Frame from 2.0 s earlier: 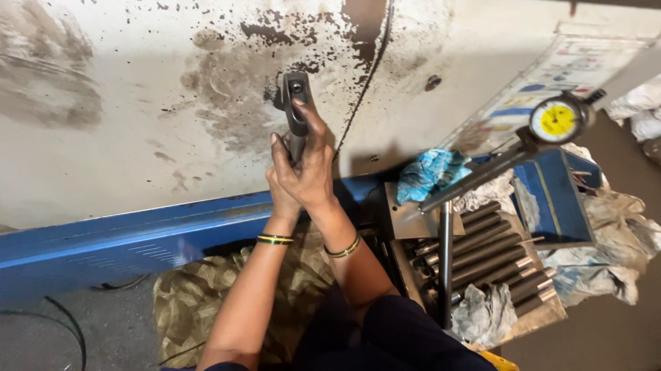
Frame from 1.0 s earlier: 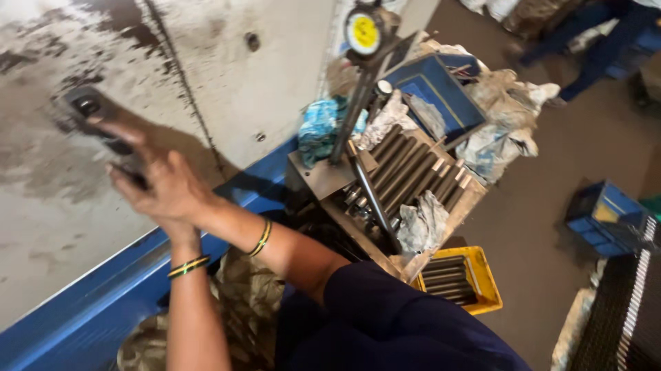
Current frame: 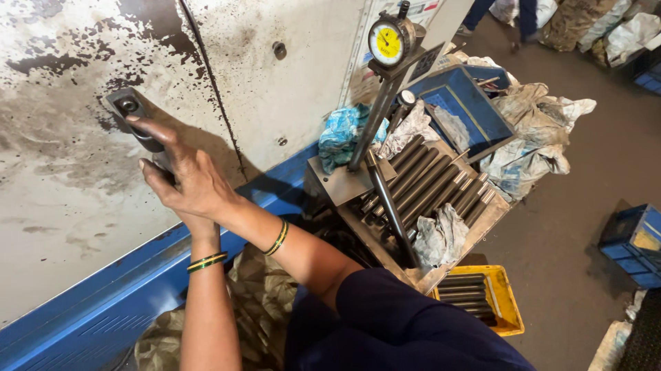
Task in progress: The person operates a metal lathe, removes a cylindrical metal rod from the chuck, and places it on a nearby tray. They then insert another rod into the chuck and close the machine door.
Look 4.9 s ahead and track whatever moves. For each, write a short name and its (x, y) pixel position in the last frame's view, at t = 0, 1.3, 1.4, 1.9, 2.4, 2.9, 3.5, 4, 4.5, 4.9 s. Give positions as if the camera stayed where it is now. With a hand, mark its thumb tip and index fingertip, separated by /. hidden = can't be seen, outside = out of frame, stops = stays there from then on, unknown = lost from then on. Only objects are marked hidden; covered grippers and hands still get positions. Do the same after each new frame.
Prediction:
white sliding lathe door with black handle: (83, 139) (109, 138) (120, 134) (157, 120) (158, 119) (151, 118) stops
right hand: (146, 167)/(144, 120) (147, 170)/(142, 123) (142, 171)/(141, 124) (134, 178)/(139, 139) (130, 175)/(136, 135) (136, 174)/(138, 132) (133, 175)/(136, 133) (129, 174)/(135, 135) (126, 173)/(135, 132) (127, 174)/(125, 127)

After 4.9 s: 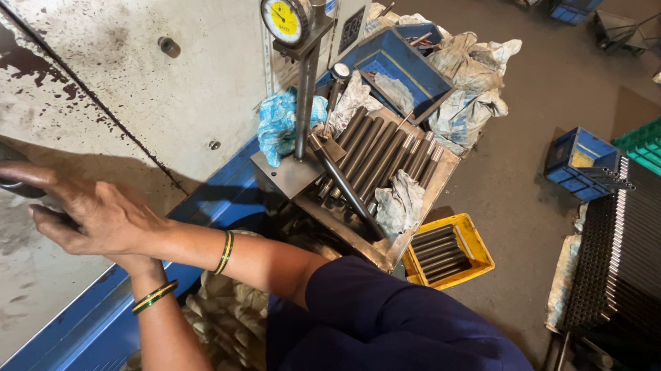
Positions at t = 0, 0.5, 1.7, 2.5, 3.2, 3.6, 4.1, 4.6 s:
white sliding lathe door with black handle: (46, 153) (14, 162) outside outside outside outside outside outside
left hand: (118, 200)/(64, 205) (121, 194)/(66, 199) (121, 186)/(65, 189) (126, 173)/(69, 171) (129, 177)/(51, 178) (132, 177)/(60, 169) (131, 177)/(77, 165) (136, 178)/(94, 165)
right hand: (32, 224)/(10, 172) (34, 207)/(12, 155) (46, 204)/(20, 152) (48, 193)/(17, 136) (44, 198)/(5, 137) (45, 194)/(9, 129) (43, 193)/(11, 130) (49, 191)/(16, 129)

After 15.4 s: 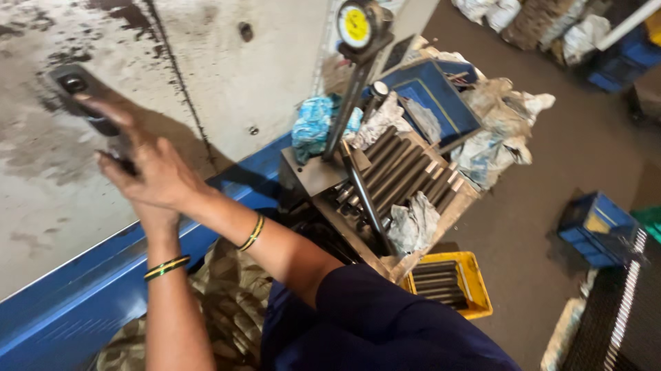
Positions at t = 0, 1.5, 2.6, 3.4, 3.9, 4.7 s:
white sliding lathe door with black handle: (64, 118) (101, 105) (41, 122) (29, 122) (21, 126) outside
left hand: (177, 156)/(108, 146) (166, 160)/(120, 153) (171, 150)/(106, 145) (167, 152)/(103, 142) (173, 148)/(102, 136) (144, 161)/(86, 149)
right hand: (103, 163)/(100, 99) (95, 167)/(89, 105) (102, 158)/(91, 95) (97, 158)/(89, 97) (103, 151)/(92, 86) (72, 172)/(60, 103)

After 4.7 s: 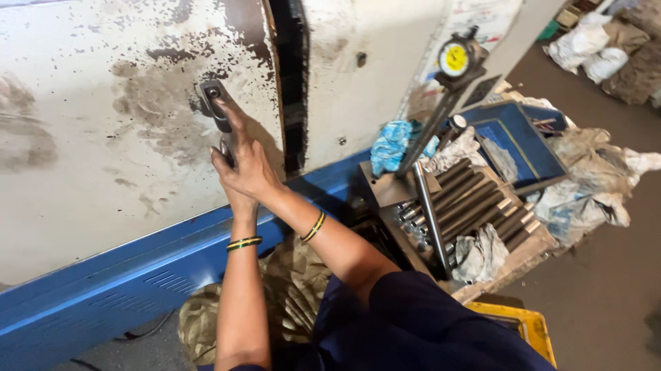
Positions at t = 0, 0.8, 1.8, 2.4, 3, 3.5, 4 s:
white sliding lathe door with black handle: (124, 118) outside outside outside outside outside outside
left hand: (255, 155)/(219, 140) (121, 200)/(104, 185) outside outside outside stops
right hand: (215, 152)/(226, 101) (82, 219)/(54, 150) (144, 24)/(148, 24) (149, 24)/(151, 24) (246, 27)/(262, 24) (142, 31)/(143, 27) (177, 22)/(179, 20)

